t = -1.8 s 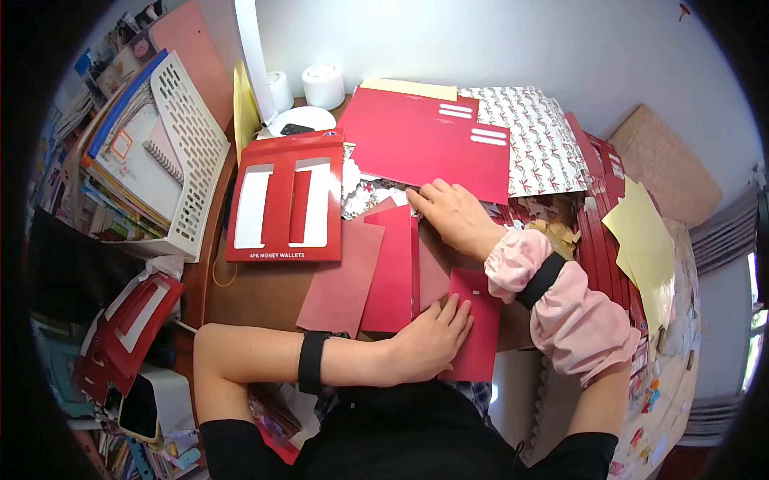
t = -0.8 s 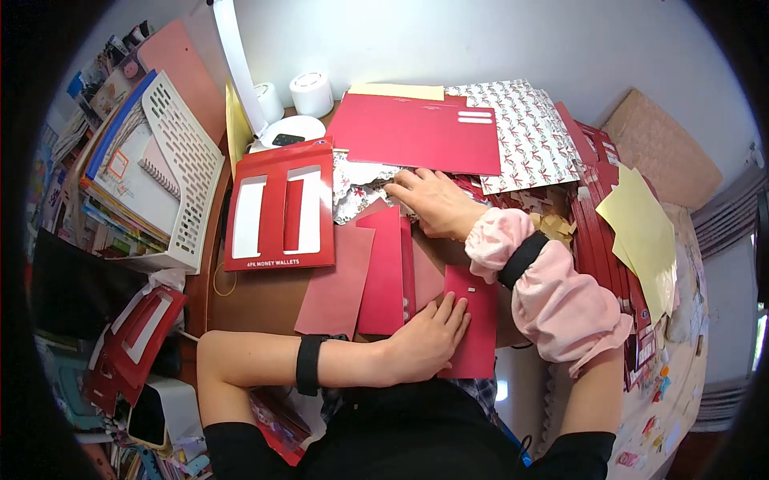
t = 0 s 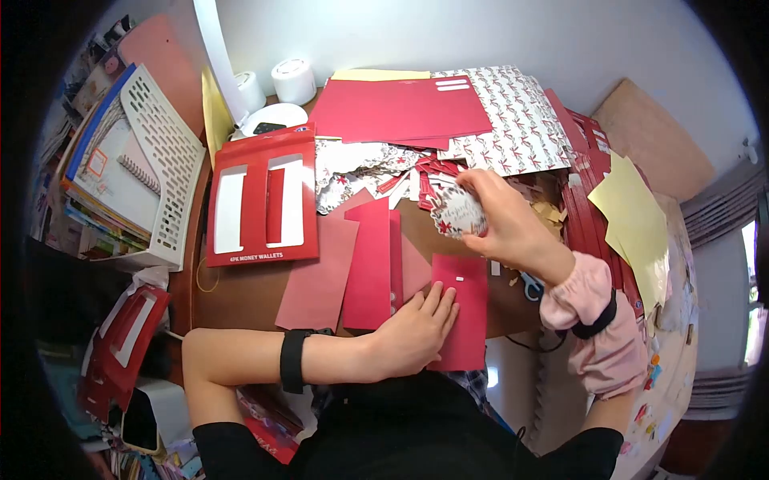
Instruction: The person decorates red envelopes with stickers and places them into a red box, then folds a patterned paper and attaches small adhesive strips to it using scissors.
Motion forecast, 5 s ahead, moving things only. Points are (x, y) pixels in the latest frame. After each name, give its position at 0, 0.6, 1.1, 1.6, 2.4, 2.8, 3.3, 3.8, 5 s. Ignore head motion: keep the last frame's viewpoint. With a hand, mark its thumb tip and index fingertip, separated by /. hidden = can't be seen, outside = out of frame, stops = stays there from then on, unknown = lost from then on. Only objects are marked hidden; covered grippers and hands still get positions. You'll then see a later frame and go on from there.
red folded card: (461, 312) (461, 312) (461, 312) (461, 312) (473, 317) (478, 319) (475, 318) stops
round floral wreath sticker: (459, 212) (505, 298) (505, 300) (489, 304) (493, 316) (494, 317) (480, 313) hidden (471, 304)
left hand: (431, 357)/(452, 304) (439, 347)/(454, 303) (435, 368)/(461, 324) (434, 370)/(460, 327) (442, 363)/(458, 331) (425, 329)/(451, 287) (416, 353)/(438, 304) stops
right hand: (465, 224)/(459, 179) (511, 299)/(505, 291) (513, 302)/(516, 277) (500, 325)/(516, 289) (485, 344)/(496, 304) (487, 344)/(496, 307) (479, 343)/(484, 306) unknown

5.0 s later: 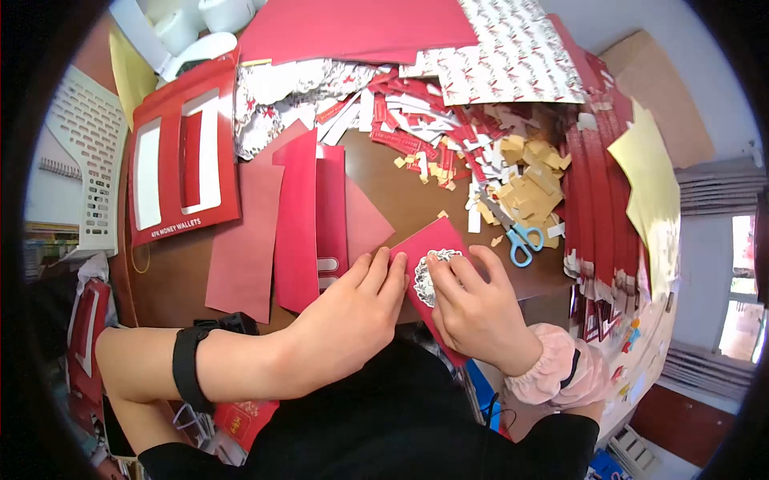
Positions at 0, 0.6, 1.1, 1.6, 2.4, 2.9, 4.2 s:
red folded card: (442, 288) (451, 291) (491, 271) (410, 294) (235, 290) (220, 269) (220, 269)
red folded card: (306, 221) (306, 221) (306, 221) (362, 149) (374, 207) (374, 207) (386, 216)
round floral wreath sticker: (440, 277) (446, 277) (493, 248) (404, 264) (222, 257) (213, 241) (213, 241)
dusty pink envelope: (245, 242) (245, 242) (248, 229) (298, 233) stops
left hand: (366, 330)/(392, 272) (372, 333)/(397, 273) (265, 293)/(252, 267) (286, 254)/(285, 230) (184, 216)/(181, 202) (186, 217)/(191, 207) (305, 291)/(322, 245)
right hand: (442, 305)/(438, 277) (491, 324)/(487, 318) (525, 317)/(517, 310) (468, 354)/(460, 323) (265, 330)/(264, 308) (274, 359)/(256, 295) (390, 326)/(401, 268)

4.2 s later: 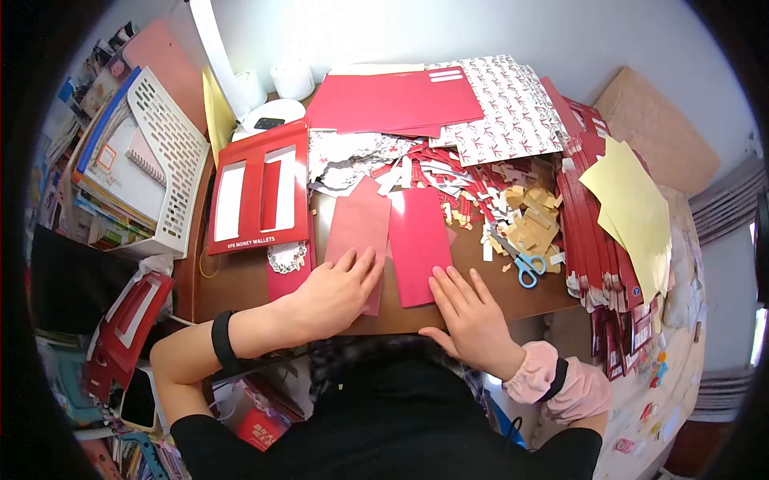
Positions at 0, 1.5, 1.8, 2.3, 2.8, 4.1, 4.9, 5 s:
red folded card: (421, 246) (439, 279) (438, 279) (447, 306) (436, 294) stops
tan adhesive pad sheet: hidden (517, 224) (515, 218) (478, 276) (489, 261) (496, 269) stops
left hand: (357, 299)/(374, 264) (391, 333)/(425, 294) (390, 332)/(424, 294) (398, 352)/(434, 326) (405, 349)/(434, 325) (406, 348)/(431, 324) unknown
right hand: (422, 329)/(431, 282) (504, 239)/(505, 237) (505, 235)/(507, 232) (478, 308)/(469, 286) (485, 281)/(485, 266) (467, 307)/(453, 287) stops

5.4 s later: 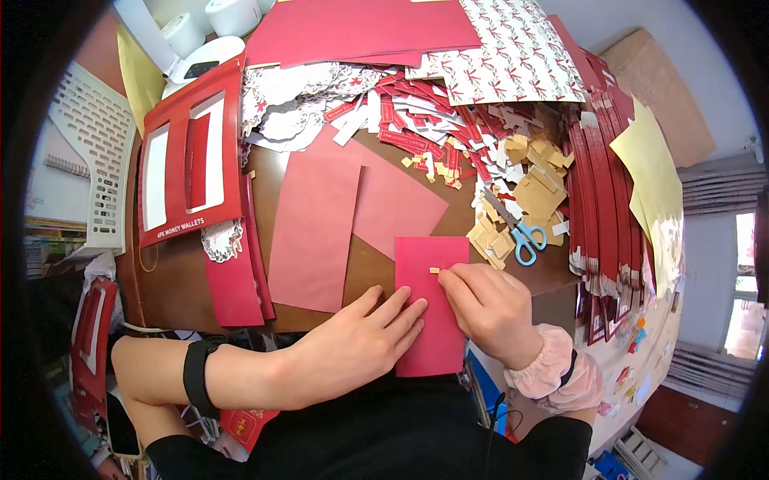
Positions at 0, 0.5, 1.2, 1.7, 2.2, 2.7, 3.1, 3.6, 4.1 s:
round floral wreath sticker: hidden hidden hidden hidden hidden hidden (310, 91) (390, 135) (429, 282)
left hand: (380, 350)/(412, 315) (380, 350)/(413, 315) (355, 337)/(404, 292) (349, 339)/(400, 290) (347, 338)/(398, 291) unknown
right hand: (452, 300)/(447, 274) (438, 291)/(441, 285) (517, 182)/(515, 174) (458, 142)/(462, 129) (358, 126)/(334, 94) (321, 126)/(307, 106) (328, 108)/(307, 93) (412, 123)/(409, 108) (463, 269)/(449, 241)

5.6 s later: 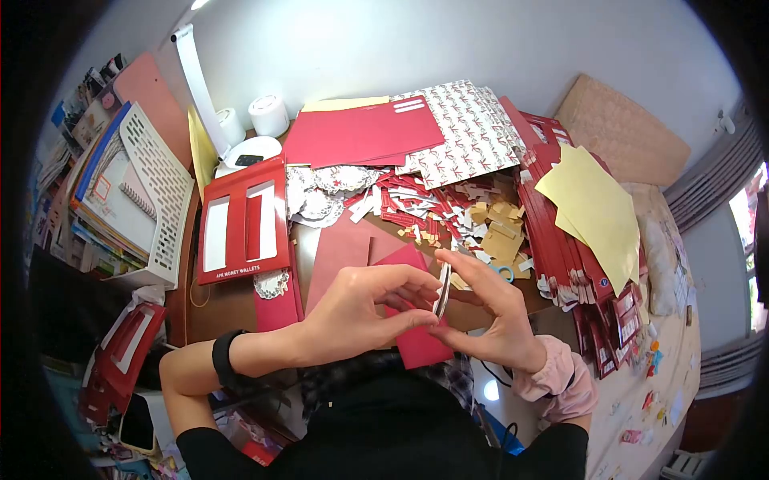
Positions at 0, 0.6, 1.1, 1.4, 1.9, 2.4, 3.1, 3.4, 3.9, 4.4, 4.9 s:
round floral wreath sticker: (443, 292) (440, 293) (442, 296) (440, 299) (437, 300) (435, 305) (459, 286) (441, 295) (434, 304) (396, 353) (423, 333)
round floral wreath sticker: (437, 293) (432, 292) (424, 294) (421, 293) (421, 297) (421, 300) (326, 211) stops
tiny adhesive foam pad: (397, 278) (397, 278) (397, 278) (397, 278) (397, 278) (397, 278) (397, 278) (397, 278) (397, 278) (396, 277) (413, 291)
left hand: (424, 319)/(434, 286) (423, 321)/(432, 300) (418, 321)/(417, 297) (417, 323)/(415, 297) (422, 326)/(419, 301) (417, 326)/(418, 306) (342, 230)/(344, 200) (422, 326)/(416, 306) (422, 322)/(422, 301) (371, 286)/(390, 256) (377, 315)/(399, 288)
right hand: (433, 331)/(441, 252) (431, 328)/(442, 254) (431, 335)/(441, 260) (431, 336)/(439, 260) (430, 338)/(435, 266) (430, 341)/(436, 270) (436, 313)/(455, 262) (423, 315)/(442, 269) (432, 335)/(443, 275) (398, 384)/(396, 325) (422, 355)/(422, 314)

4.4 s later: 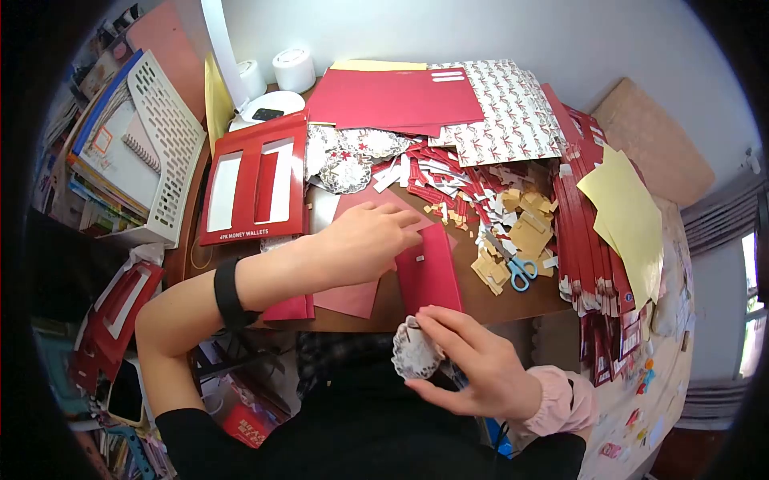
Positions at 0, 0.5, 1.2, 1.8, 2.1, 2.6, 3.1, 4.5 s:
red folded card: (429, 281) (441, 295) (446, 301) (450, 307) (450, 307) (450, 307) (450, 307) (410, 309)
round floral wreath sticker: (278, 246) (278, 246) (278, 246) (278, 246) (278, 246) (278, 246) (278, 246) (289, 258)
round floral wreath sticker: (417, 349) (441, 324) (441, 300) (435, 286) (435, 286) (435, 285) (437, 290) (397, 303)
tiny adhesive foam pad: (419, 258) (433, 274) (431, 271) hidden hidden hidden hidden hidden
left hand: (390, 265)/(416, 235) (391, 296)/(419, 270) (380, 313)/(404, 284) (371, 305)/(406, 273) (371, 305)/(405, 274) (371, 307)/(406, 275) (373, 310)/(408, 276) (308, 341)/(327, 304)
right hand: (413, 381)/(420, 317) (435, 346)/(442, 302) (435, 327)/(444, 280) (433, 313)/(439, 275) (432, 313)/(438, 274) (424, 315)/(434, 271) (433, 349)/(439, 291) (431, 356)/(403, 334)

